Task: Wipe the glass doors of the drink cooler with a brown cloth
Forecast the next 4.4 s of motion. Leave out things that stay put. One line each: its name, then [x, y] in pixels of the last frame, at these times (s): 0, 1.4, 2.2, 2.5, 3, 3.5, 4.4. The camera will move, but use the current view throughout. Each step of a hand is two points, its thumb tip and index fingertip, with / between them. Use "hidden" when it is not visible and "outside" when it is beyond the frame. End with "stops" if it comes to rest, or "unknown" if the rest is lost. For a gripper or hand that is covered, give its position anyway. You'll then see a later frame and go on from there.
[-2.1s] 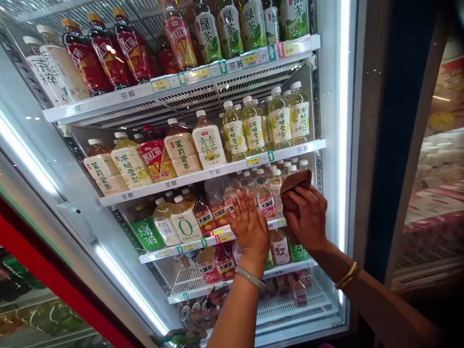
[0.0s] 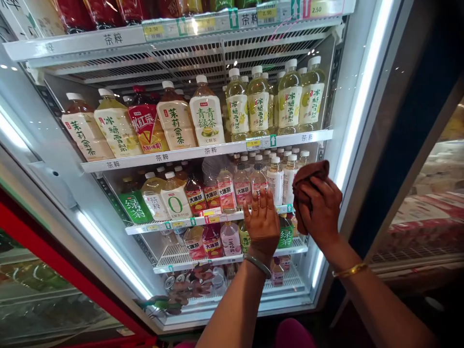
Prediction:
brown cloth: [307, 184] [331, 209] [295, 217] [279, 225] [239, 230] [217, 222] [216, 227]
left hand: [273, 209]/[269, 192] [277, 220]/[280, 202] [272, 231]/[272, 213] [254, 234]/[254, 217] [230, 243]/[226, 224] [213, 245]/[204, 226] [218, 242]/[224, 232]
right hand: [299, 199]/[297, 187] [314, 218]/[331, 204] [288, 234]/[290, 223] [272, 238]/[274, 226] [238, 246]/[233, 236] [216, 242]/[210, 234] [228, 250]/[228, 230]

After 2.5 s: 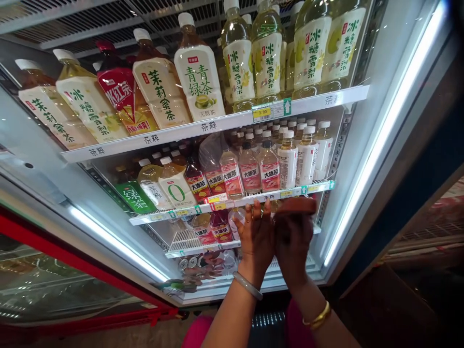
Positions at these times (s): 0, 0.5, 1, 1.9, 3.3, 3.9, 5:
brown cloth: [294, 211] [248, 217] [222, 210] [221, 216] [219, 225] [210, 234] [212, 226]
left hand: [265, 221]/[265, 204] [239, 231]/[233, 212] [220, 236]/[207, 216] [225, 231]/[231, 222] [227, 246]/[218, 226] [214, 238]/[219, 234] [210, 240]/[207, 229]
right hand: [285, 225]/[289, 212] [248, 235]/[242, 226] [223, 232]/[215, 225] [237, 240]/[236, 220] unknown

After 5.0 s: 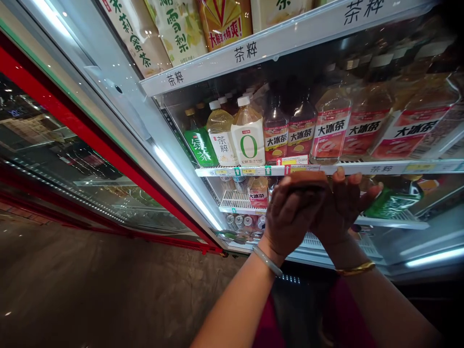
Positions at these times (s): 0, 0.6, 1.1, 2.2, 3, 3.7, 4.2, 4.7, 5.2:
brown cloth: [304, 188] [244, 179] [263, 187] [248, 191] [203, 184] [177, 194] [190, 201] [217, 195] [251, 177]
left hand: [294, 204]/[304, 190] [260, 195]/[261, 183] [263, 207]/[268, 203] [243, 203]/[248, 200] [215, 196]/[213, 191] [179, 195]/[169, 186] [193, 203]/[187, 193] [228, 208]/[223, 194] [268, 208]/[259, 175]
right hand: [309, 199]/[318, 180] [282, 195]/[277, 174] [270, 197]/[264, 183] [272, 196]/[265, 181] [224, 195]/[211, 178] [222, 195]/[206, 181] [220, 198]/[209, 183] [233, 204]/[220, 188] [271, 212]/[270, 192]

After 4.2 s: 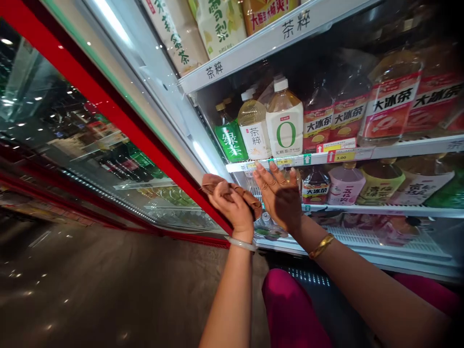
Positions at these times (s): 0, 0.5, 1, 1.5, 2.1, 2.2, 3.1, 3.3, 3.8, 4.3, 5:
brown cloth: [229, 193] [258, 185] [308, 159] [425, 64] [411, 78] [460, 61] [463, 67] outside outside outside [454, 108]
left hand: [232, 195]/[225, 186] [270, 199]/[262, 185] [333, 192]/[312, 157] [369, 99]/[415, 1] [356, 106]/[381, 33] [355, 106]/[384, 30] [360, 106]/[387, 32] [359, 106]/[384, 33] [357, 105]/[380, 35] [357, 105]/[384, 33] [353, 105]/[386, 30]
right hand: [261, 188]/[251, 173] [277, 194]/[266, 176] [333, 196]/[345, 169] [403, 135]/[402, 101] [423, 131]/[396, 130] outside/[439, 95] [450, 113]/outside [436, 85]/[420, 61] outside outside [452, 138]/[418, 138]

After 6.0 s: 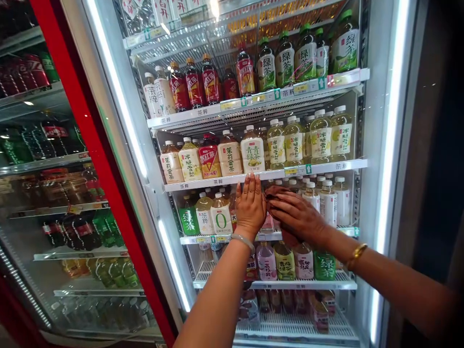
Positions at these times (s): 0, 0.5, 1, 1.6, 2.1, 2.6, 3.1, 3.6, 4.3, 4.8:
brown cloth: [281, 203] [281, 205] [278, 200] [294, 204] [297, 198] [297, 195] [317, 189] [334, 176] [317, 180] [325, 173]
left hand: [260, 195]/[257, 177] [260, 197]/[261, 178] [261, 197]/[262, 179] [262, 197]/[262, 178] [260, 197]/[261, 178] [261, 197]/[262, 177] [292, 185]/[298, 164] [298, 181]/[303, 157] stops
right hand: [281, 213]/[268, 213] [283, 217]/[270, 217] [279, 210]/[268, 208] [296, 211]/[286, 211] [298, 208]/[288, 206] [297, 203]/[289, 201] [309, 193]/[301, 188] [328, 182]/[321, 178] [315, 191]/[306, 182] [324, 176]/[319, 165]

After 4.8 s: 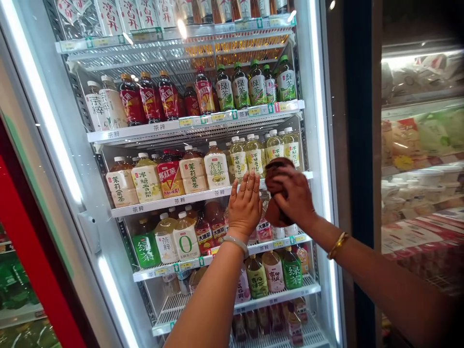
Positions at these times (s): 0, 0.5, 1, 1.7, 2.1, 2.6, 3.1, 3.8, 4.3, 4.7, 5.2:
brown cloth: [278, 188] [281, 186] [294, 181] [269, 189] [261, 176] [271, 172] [271, 146] [251, 131] [262, 138] [262, 142] [266, 153]
left hand: [258, 197]/[259, 176] [257, 197]/[259, 175] [256, 196]/[259, 175] [261, 199]/[257, 176] [274, 201]/[271, 170] [287, 187]/[280, 160] [285, 162]/[276, 153] [262, 146]/[263, 128] [266, 145]/[269, 130] [264, 148]/[268, 139] [260, 168]/[264, 167]
right hand: [278, 190]/[273, 180] [282, 192]/[275, 184] [295, 186]/[289, 176] [269, 193]/[263, 182] [268, 168]/[258, 165] [276, 146]/[269, 129] [277, 147]/[271, 126] [279, 147]/[270, 129] stops

